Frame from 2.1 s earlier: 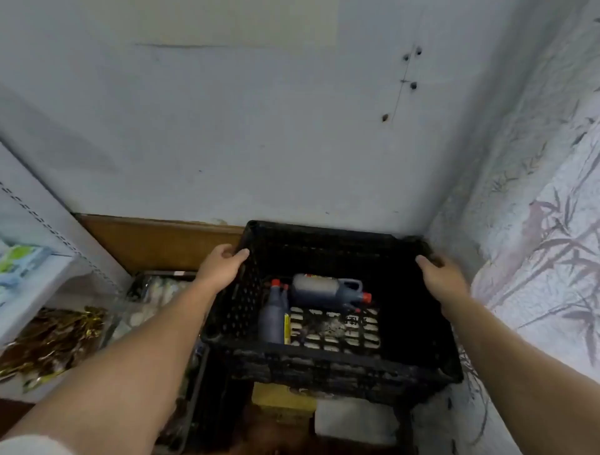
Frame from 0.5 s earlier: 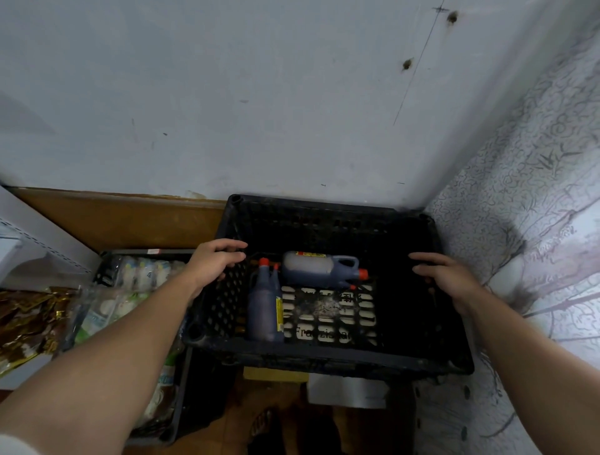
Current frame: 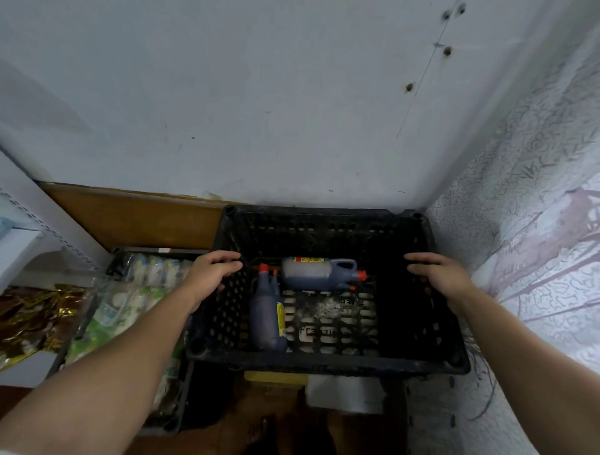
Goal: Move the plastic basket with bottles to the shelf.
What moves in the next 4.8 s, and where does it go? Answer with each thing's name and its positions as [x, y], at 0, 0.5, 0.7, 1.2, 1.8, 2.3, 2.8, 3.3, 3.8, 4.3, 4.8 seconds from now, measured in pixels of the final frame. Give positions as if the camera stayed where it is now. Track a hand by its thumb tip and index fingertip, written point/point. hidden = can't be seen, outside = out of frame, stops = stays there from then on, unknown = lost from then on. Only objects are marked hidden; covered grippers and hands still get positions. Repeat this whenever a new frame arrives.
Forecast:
black plastic basket: [328, 296] [287, 339] [283, 375] outside outside outside hidden hidden hidden hidden hidden
left hand: [240, 261]/[243, 255] [176, 308]/[179, 302] [153, 357]/[156, 348] outside outside unknown
right hand: [408, 267]/[404, 256] [367, 286]/[365, 277] [363, 305]/[360, 295] [381, 453]/[376, 430] outside outside unknown

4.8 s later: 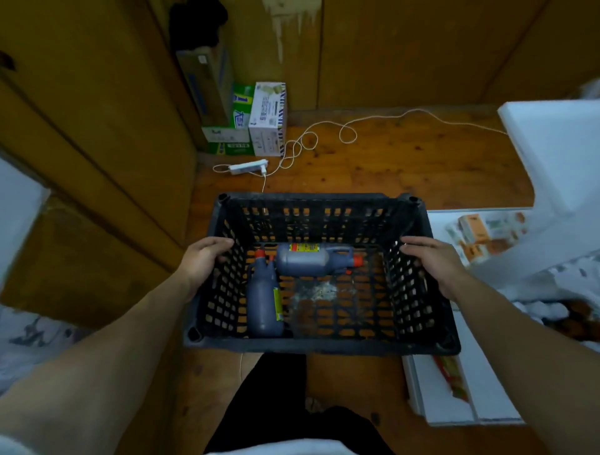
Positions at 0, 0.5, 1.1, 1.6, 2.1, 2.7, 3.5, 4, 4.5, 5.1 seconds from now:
black plastic basket: [321, 277] [326, 181] [354, 108] [382, 85] [431, 97] [481, 110] [497, 143] [487, 169] [462, 198] [456, 213]
left hand: [230, 238]/[234, 242] [259, 123]/[262, 129] [312, 43]/[313, 47] [365, 12]/[364, 19] [439, 24]/[437, 29] [519, 45]/[517, 48] [569, 96]/[566, 98] [562, 142]/[557, 146] [526, 181]/[523, 181] [516, 199]/[515, 198]
right hand: [401, 244]/[400, 236] [387, 139]/[388, 136] [411, 64]/[412, 65] [433, 55]/[436, 55] [482, 77]/[487, 79] [522, 92]/[527, 98] [516, 129]/[518, 136] [486, 154]/[486, 160] [455, 188]/[457, 193] [446, 203]/[448, 207]

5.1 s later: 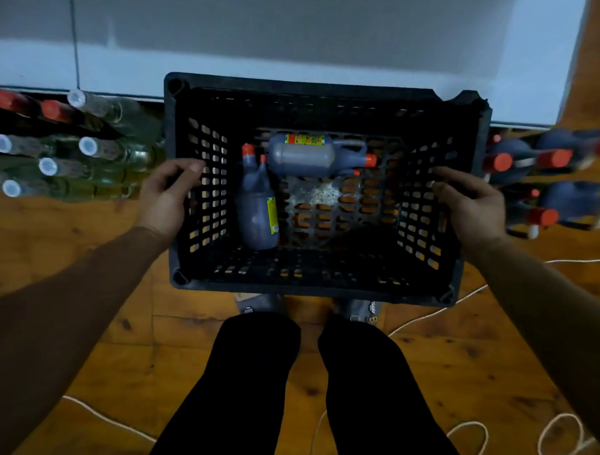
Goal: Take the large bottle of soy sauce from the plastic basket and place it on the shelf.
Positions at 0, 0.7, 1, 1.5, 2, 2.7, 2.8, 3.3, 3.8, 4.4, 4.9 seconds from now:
large red-capped soy sauce bottle: [315, 156] [315, 156] [315, 156] [311, 158] [324, 172] hidden hidden hidden hidden hidden hidden
left hand: [199, 166]/[205, 168] [221, 181]/[211, 158] [272, 209]/[247, 185] [281, 208]/[239, 201] [278, 206]/[248, 199] [270, 273]/[82, 100] unknown
right hand: [436, 182]/[435, 169] [428, 194]/[433, 180] [356, 202]/[366, 193] [314, 146]/[315, 167] [318, 157]/[333, 173] unknown

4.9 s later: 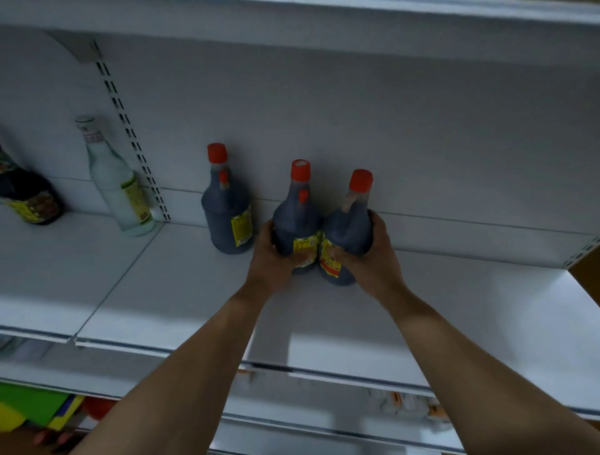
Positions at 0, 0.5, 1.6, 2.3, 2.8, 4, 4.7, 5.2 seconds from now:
large red-capped soy sauce bottle: [297, 225] [331, 210] stops
large red-capped soy sauce bottle: [347, 235] [341, 221] [378, 222] stops
large red-capped soy sauce bottle: [227, 208] [227, 208] [281, 210] [283, 216] [292, 214] stops
left hand: [313, 256]/[285, 226] [253, 229]/[198, 203] [297, 235]/[270, 204] [298, 244]/[278, 239] [358, 331]/[349, 329] outside outside outside
right hand: [332, 251]/[357, 211] [321, 238]/[353, 202] [360, 239]/[390, 204] [368, 244]/[397, 220] [403, 302]/[408, 282] outside outside outside

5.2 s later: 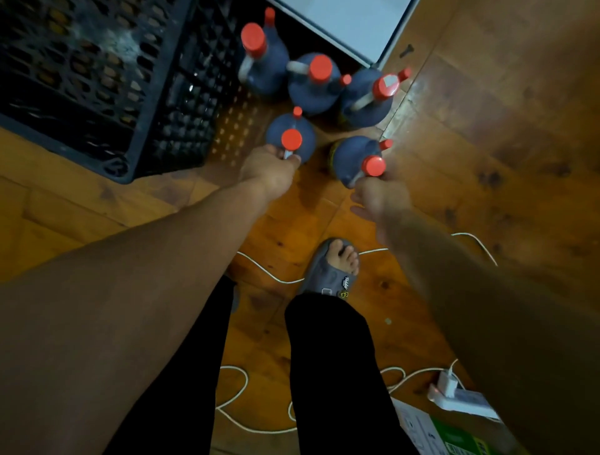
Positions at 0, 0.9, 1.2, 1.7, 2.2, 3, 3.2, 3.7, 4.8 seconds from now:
large red-capped soy sauce bottle: [291, 138] [151, 193] hidden hidden hidden hidden hidden hidden hidden
large red-capped soy sauce bottle: [358, 161] [280, 215] hidden hidden hidden hidden hidden hidden hidden
left hand: [297, 154]/[293, 156] [170, 198]/[180, 196] unknown
right hand: [351, 185]/[357, 181] [275, 211]/[294, 264] unknown

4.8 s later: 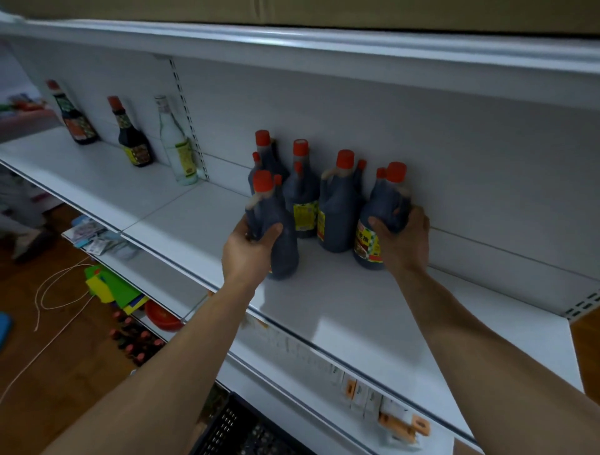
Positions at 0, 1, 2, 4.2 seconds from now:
large red-capped soy sauce bottle: [273, 232] [256, 207] [247, 269] hidden
large red-capped soy sauce bottle: [382, 223] [384, 223] [389, 277] hidden
left hand: [277, 222]/[265, 216] [253, 209]/[224, 209] [305, 446]/[307, 442] outside
right hand: [372, 220]/[399, 213] [373, 220]/[401, 211] [353, 422]/[356, 402] outside

